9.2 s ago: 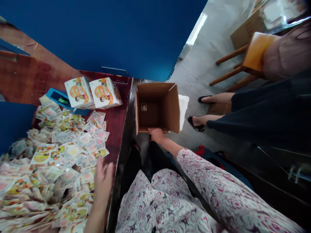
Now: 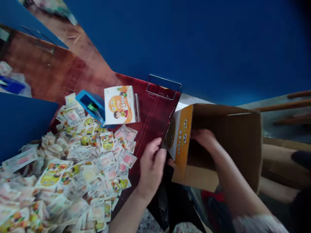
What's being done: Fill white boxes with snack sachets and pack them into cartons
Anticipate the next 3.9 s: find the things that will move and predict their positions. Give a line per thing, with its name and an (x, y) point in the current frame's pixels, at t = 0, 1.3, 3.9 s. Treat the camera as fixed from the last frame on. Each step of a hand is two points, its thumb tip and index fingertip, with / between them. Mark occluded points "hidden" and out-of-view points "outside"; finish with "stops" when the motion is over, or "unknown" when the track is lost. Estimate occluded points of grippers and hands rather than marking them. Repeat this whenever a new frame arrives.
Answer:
white snack box with orange cartoon: (120, 105) (230, 162) hidden
left hand: (161, 149)/(158, 139) (191, 174)/(174, 145) (143, 140)/(137, 127)

